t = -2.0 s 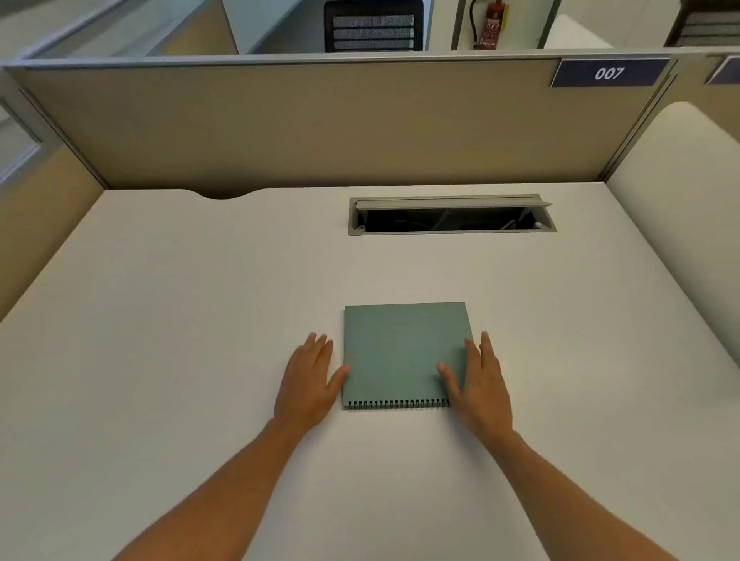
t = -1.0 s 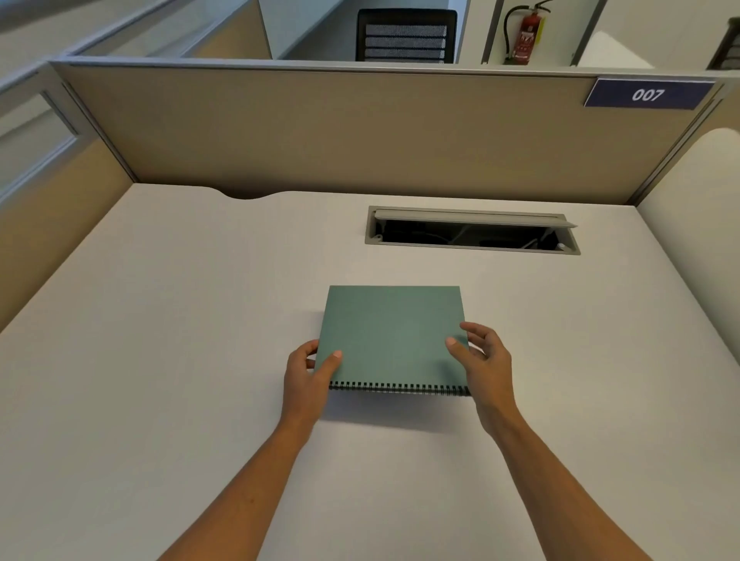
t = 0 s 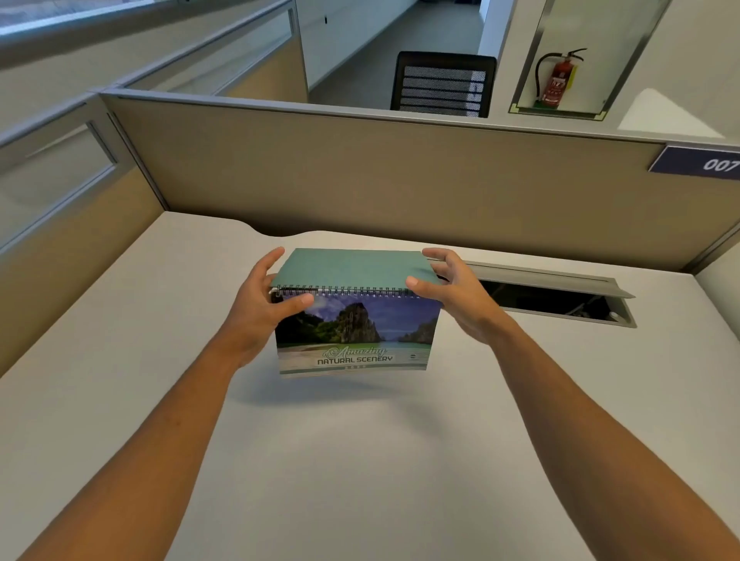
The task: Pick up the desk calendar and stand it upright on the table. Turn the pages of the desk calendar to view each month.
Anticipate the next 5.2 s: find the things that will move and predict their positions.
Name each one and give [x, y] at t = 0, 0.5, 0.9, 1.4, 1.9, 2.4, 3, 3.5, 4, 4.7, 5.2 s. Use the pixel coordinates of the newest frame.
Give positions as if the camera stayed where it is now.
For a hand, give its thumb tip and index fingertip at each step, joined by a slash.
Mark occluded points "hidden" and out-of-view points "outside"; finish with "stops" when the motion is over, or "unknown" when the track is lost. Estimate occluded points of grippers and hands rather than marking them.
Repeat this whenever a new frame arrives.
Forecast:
spiral-bound desk calendar: [356, 312] [342, 265] [342, 250] [342, 249] [337, 255] [338, 256] [338, 255] [336, 254] [337, 249] [342, 258] [341, 257]
left hand: [310, 295]/[286, 251] [296, 233]/[285, 229] [293, 223]/[282, 221] [298, 235]/[304, 237] [296, 259]/[301, 264] [279, 255]/[302, 259] [278, 252]/[303, 257] [287, 289]/[291, 276] [293, 297]/[294, 282] stops
right hand: [407, 281]/[418, 255] [395, 246]/[398, 234] [387, 224]/[394, 211] [380, 237]/[393, 232] [373, 271]/[393, 244] [385, 286]/[395, 266] [389, 279]/[395, 273] [395, 238]/[399, 235] [397, 136]/[393, 140] [395, 265]/[405, 259] [386, 275]/[398, 270]

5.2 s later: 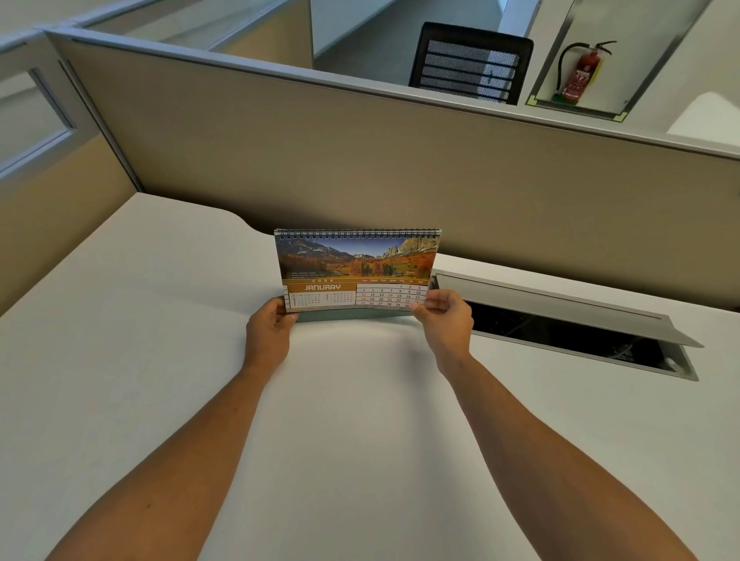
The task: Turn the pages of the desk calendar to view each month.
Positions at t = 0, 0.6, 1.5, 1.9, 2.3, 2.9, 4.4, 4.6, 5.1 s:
right hand: [413, 303]/[427, 296] [426, 305]/[436, 307] [440, 162]/[427, 174] [454, 234]/[452, 220] [410, 303]/[423, 291] [427, 310]/[432, 316] [410, 297]/[424, 290] [414, 301]/[428, 293] [419, 312]/[430, 302]

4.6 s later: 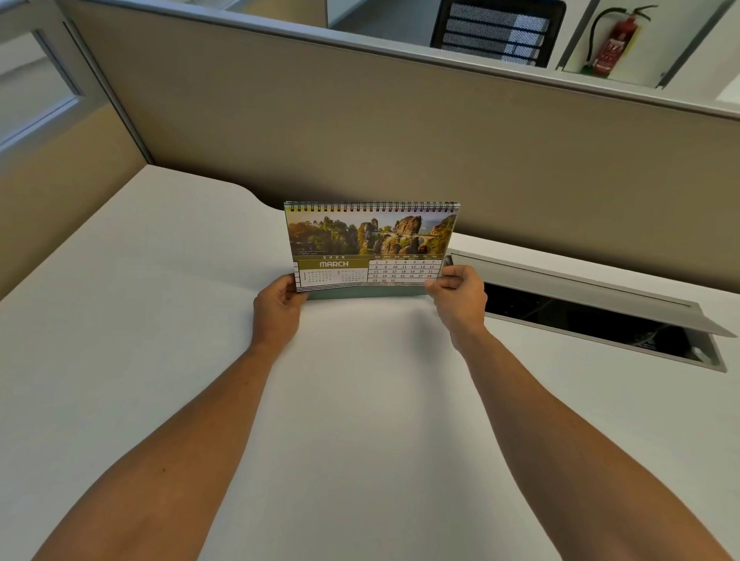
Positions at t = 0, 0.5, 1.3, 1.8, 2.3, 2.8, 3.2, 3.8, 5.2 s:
right hand: [428, 281]/[443, 273] [433, 292]/[445, 282] [509, 203]/[472, 237] [479, 166]/[458, 170] [422, 274]/[441, 274] [430, 284]/[440, 288] [446, 282]/[445, 294] [456, 230]/[462, 275] [427, 277]/[440, 271]

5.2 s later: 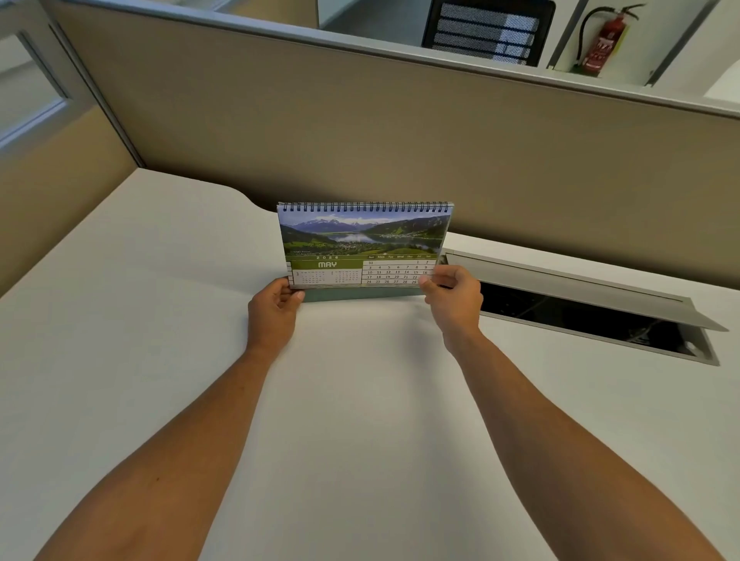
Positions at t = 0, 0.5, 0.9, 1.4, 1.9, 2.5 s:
right hand: [422, 277]/[435, 271] [438, 286]/[438, 285] [456, 276]/[447, 292] [495, 129]/[461, 140] [463, 216]/[456, 205] [443, 279]/[429, 250]

